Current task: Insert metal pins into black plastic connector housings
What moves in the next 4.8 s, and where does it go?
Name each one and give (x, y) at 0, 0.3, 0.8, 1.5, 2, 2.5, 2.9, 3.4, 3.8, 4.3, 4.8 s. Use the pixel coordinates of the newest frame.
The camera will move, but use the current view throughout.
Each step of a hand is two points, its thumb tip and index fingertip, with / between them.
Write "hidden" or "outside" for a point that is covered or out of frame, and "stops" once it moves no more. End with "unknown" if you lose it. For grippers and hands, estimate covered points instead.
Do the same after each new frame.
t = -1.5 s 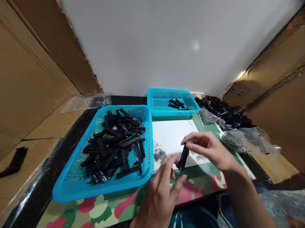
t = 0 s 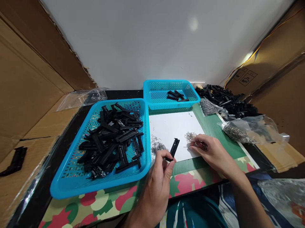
black plastic connector housing: (174, 149) (172, 149) (183, 161) (170, 157) (168, 147) (169, 145) (171, 147) (173, 147) (177, 152) (177, 153) (178, 154)
thin metal pick tool: (190, 146) (188, 148) (181, 147) (173, 146) (180, 157) (184, 152) (184, 152) (182, 160) (185, 172) stops
left hand: (171, 161)/(172, 161) (169, 161)/(168, 159) (181, 177)/(186, 179) (171, 176)/(178, 175) (176, 160)/(176, 159) (174, 155)/(176, 160) (175, 155)/(175, 161) (174, 157)/(178, 162) (173, 164)/(169, 147) (174, 164)/(173, 148) (174, 167)/(173, 149)
right hand: (192, 146)/(192, 148) (190, 147)/(189, 150) (182, 148)/(181, 152) (172, 149)/(170, 152) (181, 153)/(180, 157) (182, 153)/(180, 157) (183, 150)/(185, 154) (185, 160)/(182, 162) (187, 168)/(181, 168) (185, 165)/(181, 171) (186, 166)/(184, 174)

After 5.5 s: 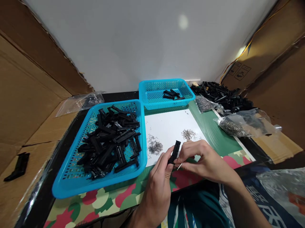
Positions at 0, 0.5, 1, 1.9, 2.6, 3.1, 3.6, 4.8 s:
black plastic connector housing: (175, 153) (174, 154) (173, 159) (172, 159) (171, 162) (179, 161) (175, 128) (157, 102)
thin metal pick tool: (180, 166) (180, 161) (181, 157) (175, 151) hidden hidden hidden hidden
left hand: (171, 162)/(175, 146) (174, 161)/(170, 145) (170, 160)/(171, 164) (170, 161)/(173, 164) (170, 159)/(174, 166) (172, 165)/(178, 163) (138, 162)/(145, 160) (115, 157)/(111, 160)
right hand: (176, 164)/(175, 170) (179, 156)/(175, 161) (184, 151)/(178, 154) (178, 145)/(177, 151) (177, 153)/(173, 157) (182, 157)/(182, 146) (178, 129)/(175, 128) (176, 144)/(177, 151)

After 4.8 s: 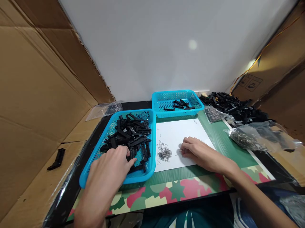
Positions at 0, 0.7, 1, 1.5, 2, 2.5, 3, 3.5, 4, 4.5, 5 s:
black plastic connector housing: hidden (120, 148) (120, 138) (116, 140) (152, 150) (179, 155) (182, 155) (180, 156) (184, 157) (189, 158) (189, 159)
thin metal pick tool: hidden hidden hidden hidden (189, 156) (191, 168) (194, 167) (207, 176) (222, 187) (221, 195) (215, 195)
left hand: (130, 157)/(127, 160) (132, 142)/(128, 144) (125, 140)/(121, 143) (117, 137)/(120, 133) (150, 151)/(148, 143) (187, 161)/(190, 174) (189, 164)/(193, 180) (188, 158)/(187, 172) (185, 168)/(186, 161) (190, 174)/(188, 149) (187, 172)/(189, 150)
right hand: (185, 151)/(186, 158) (184, 154)/(186, 160) (186, 150)/(184, 153) (185, 153)/(184, 158) (185, 153)/(187, 147) (189, 164)/(191, 155) (189, 169)/(193, 161) (203, 171)/(189, 166) (204, 166)/(201, 169) (199, 170)/(194, 173) (196, 173)/(192, 176)

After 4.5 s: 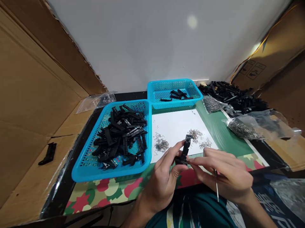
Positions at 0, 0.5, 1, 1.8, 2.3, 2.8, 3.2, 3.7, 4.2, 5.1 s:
black plastic connector housing: (185, 150) (185, 150) (187, 152) (190, 146) (183, 146) (179, 148) (176, 152) (178, 152) (175, 143) (178, 142)
thin metal pick tool: (217, 186) (211, 186) (216, 188) (215, 173) (201, 149) (191, 144) (183, 140) (182, 146) (208, 125) (208, 128)
left hand: (186, 166)/(184, 141) (183, 164)/(185, 142) (181, 162)/(188, 142) (179, 147)/(187, 141) (179, 153)/(180, 150) (175, 153)/(177, 155) (174, 154)/(176, 159) (175, 155)/(177, 161) (173, 152)/(174, 151) (177, 152)/(182, 155)
right hand: (195, 162)/(190, 165) (192, 164)/(188, 167) (192, 164)/(188, 168) (195, 152)/(189, 155) (191, 144)/(184, 134) (192, 135)/(187, 136) (177, 143)/(177, 148) (179, 148)/(176, 154) (207, 126)/(204, 128) (205, 129)/(206, 132)

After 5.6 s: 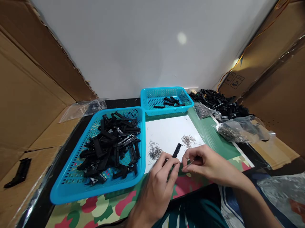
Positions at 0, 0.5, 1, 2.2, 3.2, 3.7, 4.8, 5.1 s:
black plastic connector housing: (175, 153) (177, 157) (174, 152) (177, 160) stops
thin metal pick tool: (188, 165) (187, 166) (183, 161) (186, 151) (186, 142) (187, 143) (185, 140) (184, 145)
left hand: (177, 165)/(183, 169) (178, 171)/(183, 179) (173, 163)/(179, 162) (177, 166)/(184, 154) (179, 167)/(182, 156) stops
right hand: (182, 170)/(185, 171) (177, 174)/(180, 172) (179, 158)/(181, 162) (182, 151)/(191, 159) (183, 144)/(183, 149) (183, 145)/(183, 150) (183, 142)/(182, 146) (184, 147)/(183, 151)

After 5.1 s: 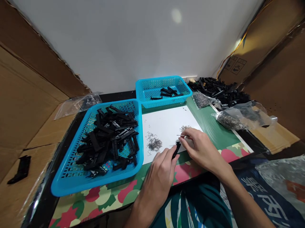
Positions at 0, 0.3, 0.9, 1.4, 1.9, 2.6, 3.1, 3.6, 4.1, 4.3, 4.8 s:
black plastic connector housing: (176, 149) (176, 151) (177, 150) (177, 150) (177, 150) (177, 149) (166, 144) hidden hidden hidden hidden
black plastic connector housing: hidden hidden hidden hidden hidden hidden hidden hidden (87, 142) (88, 151) (105, 154)
thin metal pick tool: (182, 136) (182, 141) (182, 147) (188, 135) (186, 134) hidden hidden hidden (184, 130) (166, 141) (151, 156)
left hand: (177, 156)/(180, 146) (176, 156)/(180, 147) (177, 157)/(180, 147) (178, 158)/(181, 147) (178, 158)/(181, 147) (175, 156)/(181, 144) (165, 157)/(165, 137) (116, 145)/(112, 141) (102, 137)/(91, 140) (103, 141)/(98, 130) (105, 153)/(115, 143)
right hand: (182, 137)/(181, 142) (182, 141)/(180, 146) (184, 144)/(186, 153) (188, 135)/(183, 135) (180, 136)/(182, 140) (190, 132)/(184, 132) (173, 134)/(173, 134) (175, 92)/(179, 95) (178, 132)/(178, 135) (164, 145)/(162, 148) (150, 157)/(148, 163)

